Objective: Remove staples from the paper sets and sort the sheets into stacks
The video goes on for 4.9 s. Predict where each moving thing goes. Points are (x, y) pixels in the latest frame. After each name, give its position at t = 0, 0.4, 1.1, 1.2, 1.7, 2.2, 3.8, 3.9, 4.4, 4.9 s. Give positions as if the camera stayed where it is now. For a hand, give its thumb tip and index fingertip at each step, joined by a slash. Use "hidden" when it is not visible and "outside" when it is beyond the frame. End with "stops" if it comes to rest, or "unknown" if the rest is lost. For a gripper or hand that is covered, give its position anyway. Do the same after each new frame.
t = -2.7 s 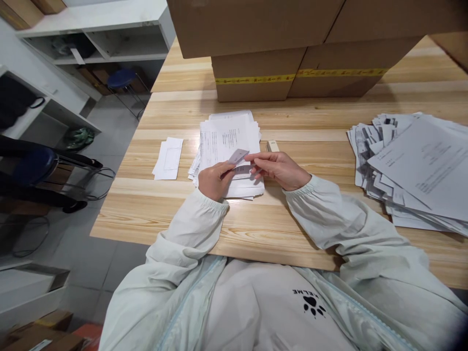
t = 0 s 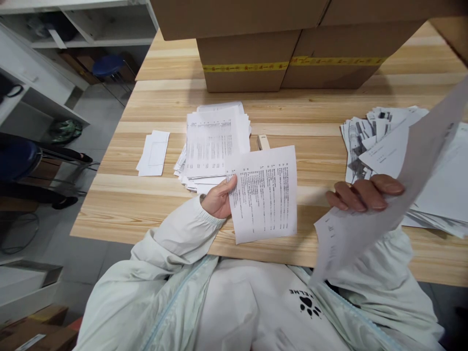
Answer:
printed paper set with text: (265, 195) (264, 196) (313, 220) (313, 222) (301, 205) (301, 212) (296, 209) (300, 204) (340, 194) (432, 172)
left hand: (240, 174)/(254, 172) (233, 165)/(251, 166) (278, 236)/(300, 206) (279, 238)/(307, 202) (281, 195)/(271, 171) (270, 204)/(280, 197) (265, 205)/(276, 207) (266, 205)/(278, 209) (224, 170)/(227, 162) (224, 174)/(223, 161)
right hand: (384, 192)/(363, 197) (281, 198)/(275, 198) (308, 214)/(303, 204) (316, 215)/(308, 205) (326, 194)/(317, 205) (311, 186)/(312, 202) (323, 160)/(319, 147) (322, 189)/(317, 178) unknown

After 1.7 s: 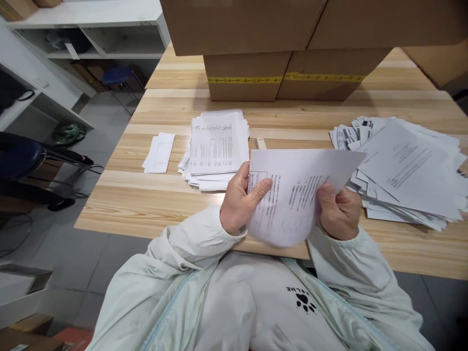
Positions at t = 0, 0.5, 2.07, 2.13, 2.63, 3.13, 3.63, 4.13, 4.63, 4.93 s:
printed paper set with text: (294, 193) (296, 206) (290, 199) (293, 195) (325, 181) (387, 153) stops
left hand: (276, 181)/(268, 164) (267, 200)/(277, 194) (263, 198)/(273, 199) (263, 198)/(275, 200) (226, 167)/(228, 160) (225, 172)/(225, 159) stops
right hand: (316, 185)/(310, 198) (304, 182)/(306, 199) (313, 157)/(310, 147) (314, 183)/(310, 175) unknown

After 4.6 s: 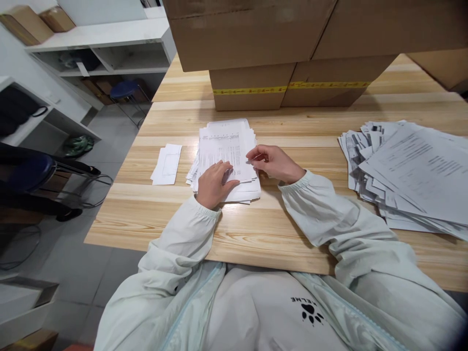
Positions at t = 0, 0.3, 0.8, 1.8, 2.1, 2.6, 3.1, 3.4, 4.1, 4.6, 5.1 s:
right hand: (251, 164)/(248, 160) (256, 169)/(246, 165) (249, 173)/(245, 166) (247, 156)/(244, 155) (249, 152)/(245, 150) (246, 158)/(246, 153) (246, 158)/(246, 153) (246, 159)/(246, 154) (248, 170)/(242, 160) (247, 174)/(241, 160) (246, 173)/(241, 163)

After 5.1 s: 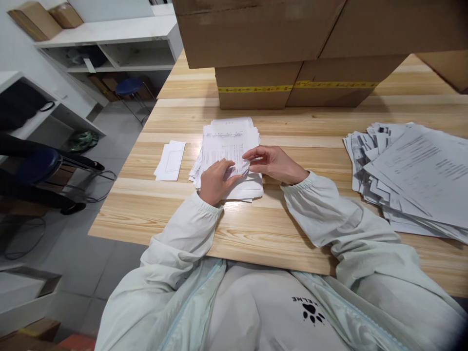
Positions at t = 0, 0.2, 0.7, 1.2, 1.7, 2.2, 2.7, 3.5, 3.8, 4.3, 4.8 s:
printed paper set with tables: (227, 150) (227, 150) (227, 151) (227, 150) (227, 151) (227, 151) (226, 152) (226, 152) (227, 151) (230, 152) (244, 142)
left hand: (243, 175)/(234, 167) (243, 175)/(234, 167) (239, 174)/(235, 166) (218, 164)/(224, 150) (226, 169)/(233, 166) (238, 179)/(235, 165) (236, 173)/(233, 165) (234, 174)/(233, 165) (226, 169)/(231, 168) (233, 175)/(239, 175) (179, 152)/(198, 139)
right hand: (249, 171)/(244, 161) (248, 170)/(244, 162) (246, 166)/(244, 167) (249, 159)/(247, 156) (247, 161)/(245, 162) (250, 158)/(246, 158) (252, 151)/(251, 152) (253, 151)/(250, 152) (251, 153)/(251, 153) (250, 140)/(249, 160) (257, 153)/(255, 149)

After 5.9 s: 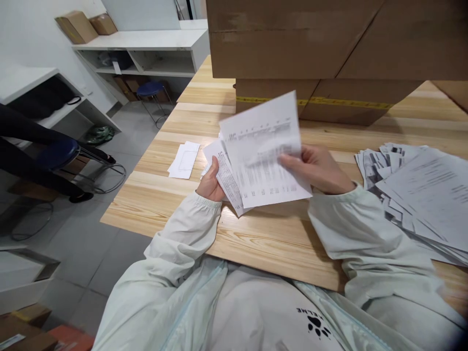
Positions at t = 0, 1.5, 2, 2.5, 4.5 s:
printed paper set with tables: (262, 154) (327, 242) (332, 219) (325, 219) (423, 167)
left hand: (215, 153)/(238, 152) (295, 216)/(277, 184) (292, 208)/(302, 202) (291, 208)/(300, 201) (247, 184)/(246, 173)
right hand: (278, 159)/(279, 162) (324, 213)/(329, 229) (325, 195)/(326, 206) (304, 151)/(303, 159) (352, 157)/(336, 156)

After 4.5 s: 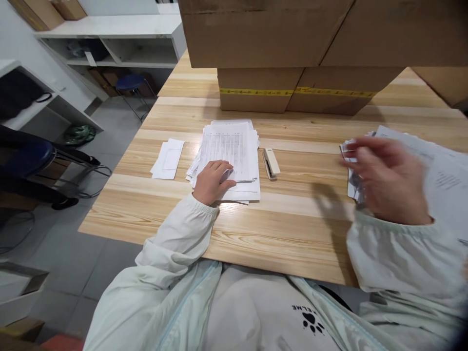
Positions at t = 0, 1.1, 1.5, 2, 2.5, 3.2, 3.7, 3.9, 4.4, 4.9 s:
left hand: (234, 181)/(233, 170) (215, 164)/(215, 149) (228, 173)/(232, 165) (233, 177)/(232, 164) (233, 176)/(232, 163) (237, 178)/(233, 164) (237, 178)/(234, 163) (235, 175)/(232, 162) (231, 170)/(231, 160) (236, 175)/(232, 161)
right hand: (333, 149)/(318, 148) (254, 143)/(251, 146) (255, 149)/(251, 152) (256, 148)/(253, 149) (255, 152)/(250, 153) (255, 148)/(253, 148) (257, 145)/(254, 147) (252, 151)/(255, 153) (238, 172)/(251, 177) (235, 169)/(245, 179)

